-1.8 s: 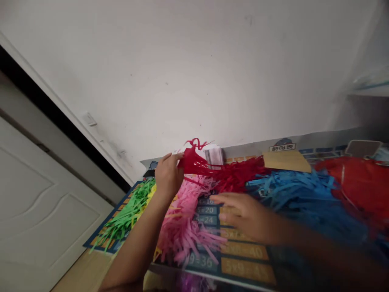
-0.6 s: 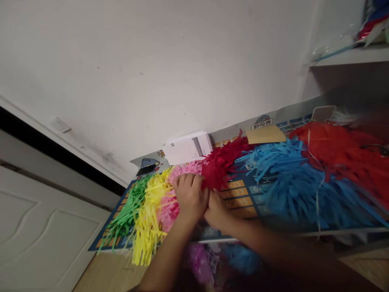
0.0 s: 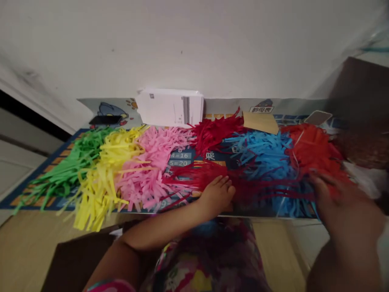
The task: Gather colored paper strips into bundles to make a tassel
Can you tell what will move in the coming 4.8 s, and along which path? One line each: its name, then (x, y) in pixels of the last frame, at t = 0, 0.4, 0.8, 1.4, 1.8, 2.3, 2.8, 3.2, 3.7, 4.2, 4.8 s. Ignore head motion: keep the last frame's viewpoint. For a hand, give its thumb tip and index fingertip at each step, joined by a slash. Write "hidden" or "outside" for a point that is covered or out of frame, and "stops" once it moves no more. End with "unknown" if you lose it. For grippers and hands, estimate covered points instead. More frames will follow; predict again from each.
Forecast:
left hand: (229, 190)/(231, 189) (229, 194)/(231, 186) (213, 187)/(217, 184) (210, 182)/(210, 178) (212, 176)/(208, 179) (212, 176)/(208, 177) (216, 177)/(215, 176) (216, 187)/(215, 183) (211, 176)/(210, 178) (209, 172)/(206, 177) (214, 178)/(213, 179)
right hand: (300, 179)/(298, 173) (251, 176)/(260, 163) (237, 188)/(228, 183) (233, 175)/(234, 181) (232, 177)/(235, 182) (232, 176)/(235, 182) (237, 173)/(239, 170) (230, 186)/(231, 188) (232, 177)/(230, 180) (231, 172)/(234, 176) (228, 176)/(227, 179)

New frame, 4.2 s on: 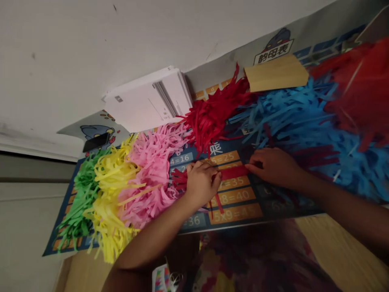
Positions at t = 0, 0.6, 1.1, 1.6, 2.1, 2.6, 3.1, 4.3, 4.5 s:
left hand: (219, 173)/(217, 179) (227, 181)/(226, 180) (222, 178)/(220, 180) (219, 181)/(216, 182) (218, 177)/(214, 183) (225, 181)/(227, 179) (232, 176)/(227, 177) (224, 178)/(228, 178) (228, 181)/(228, 182)
right hand: (247, 163)/(253, 167) (244, 173)/(244, 176) (242, 172)/(240, 174) (247, 168)/(250, 169) (247, 167)/(252, 169) (248, 166)/(248, 168) (238, 169)/(242, 170) (241, 168)/(240, 169) (235, 176)/(237, 179)

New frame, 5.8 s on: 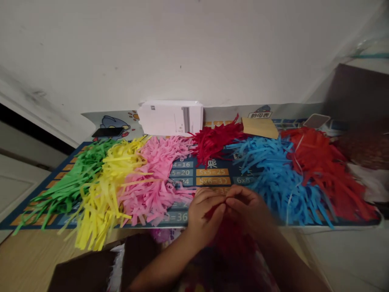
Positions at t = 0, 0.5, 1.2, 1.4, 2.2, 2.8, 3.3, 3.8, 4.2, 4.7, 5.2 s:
dark red fringed paper sheet: (225, 216) (218, 207) (207, 220) (208, 220) (220, 229) (223, 233) (224, 232) (221, 231) (221, 230) (223, 226) (219, 221)
white string: (300, 174) (300, 174) (300, 174) (300, 174) (300, 174) (300, 174) (300, 174) (300, 174) (300, 174) (300, 174) (297, 163)
left hand: (223, 202)/(229, 201) (210, 191)/(214, 193) (211, 187)/(210, 195) (214, 188)/(214, 195) (224, 202)/(228, 201) (223, 201)/(228, 202) (227, 202)/(230, 202) (224, 201)/(226, 202) (225, 199)/(228, 199) (226, 198)/(230, 198) (227, 195)/(233, 196)
right hand: (226, 200)/(228, 199) (226, 189)/(226, 190) (233, 150)/(233, 150) (234, 158)/(232, 159) (231, 199)/(230, 198) (232, 201)/(231, 201) (233, 200)/(234, 202) (230, 202)/(229, 196) (232, 198)/(229, 199) (231, 197)/(227, 198) (301, 132)/(304, 139)

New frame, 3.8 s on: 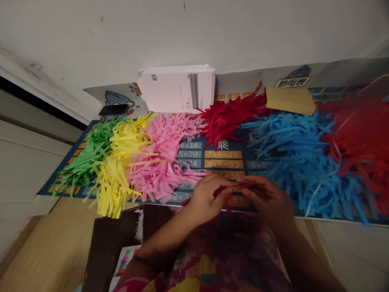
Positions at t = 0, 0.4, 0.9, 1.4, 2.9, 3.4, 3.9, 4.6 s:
dark red fringed paper sheet: (228, 216) (227, 215) (231, 211) (229, 205) (222, 229) (203, 218) (209, 225) (209, 225)
pink fringed paper sheet: hidden hidden hidden hidden hidden hidden (161, 165) (162, 149)
white string: (337, 158) (337, 158) (337, 158) (336, 144) (289, 181) hidden hidden hidden
left hand: (234, 188)/(236, 188) (235, 186)/(238, 186) (236, 185)/(241, 185) (238, 182)/(245, 184) (237, 195)/(241, 192) (233, 239)/(232, 244) (180, 150)/(174, 147) (162, 145)/(162, 146)
right hand: (241, 188)/(239, 182) (243, 185)/(239, 185) (242, 184)/(237, 184) (354, 103)/(356, 114) (235, 190)/(231, 189) unknown

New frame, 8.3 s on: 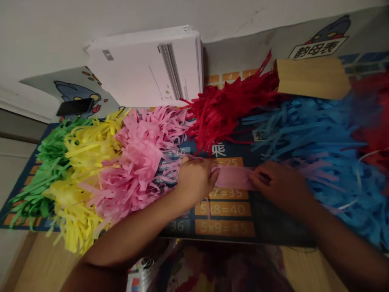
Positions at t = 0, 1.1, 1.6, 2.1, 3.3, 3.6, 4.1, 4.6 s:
pink fringed paper sheet: (232, 178) (233, 175) (230, 174) (229, 174) (225, 173) (226, 173) (225, 177) (221, 169)
left hand: (217, 169)/(212, 167) (217, 182)/(215, 181) (214, 173)/(208, 176) (214, 173)/(213, 170) (208, 174)/(205, 175) (208, 173)/(205, 174) (217, 180)/(216, 179) (217, 174)/(213, 175)
right hand: (251, 174)/(258, 181) (251, 177)/(247, 177) (248, 169)/(253, 176) (248, 168)/(251, 171) (241, 168)/(244, 171) (242, 170)/(246, 172) (234, 177)/(237, 179) (226, 173)/(229, 176)

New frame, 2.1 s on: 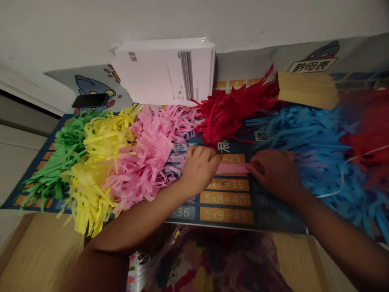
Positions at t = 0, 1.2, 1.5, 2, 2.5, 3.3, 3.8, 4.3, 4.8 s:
pink fringed paper sheet: (233, 168) (229, 167) (230, 167) (229, 170) (226, 163) (229, 168) (234, 173) (241, 258) (230, 252)
left hand: (220, 166)/(219, 164) (213, 167)/(211, 168) (214, 166)/(210, 167) (222, 171)/(221, 172) (223, 166)/(218, 168) (216, 167)/(218, 166) (229, 177)/(231, 174) (235, 239)/(242, 230) (234, 231)/(241, 225)
right hand: (250, 163)/(252, 166) (244, 163)/(246, 167) (244, 165)/(248, 168) (237, 170)/(239, 173) (230, 167)/(233, 170) (242, 164)/(242, 164) (237, 176)/(236, 177) (245, 245)/(242, 231) (237, 228)/(242, 223)

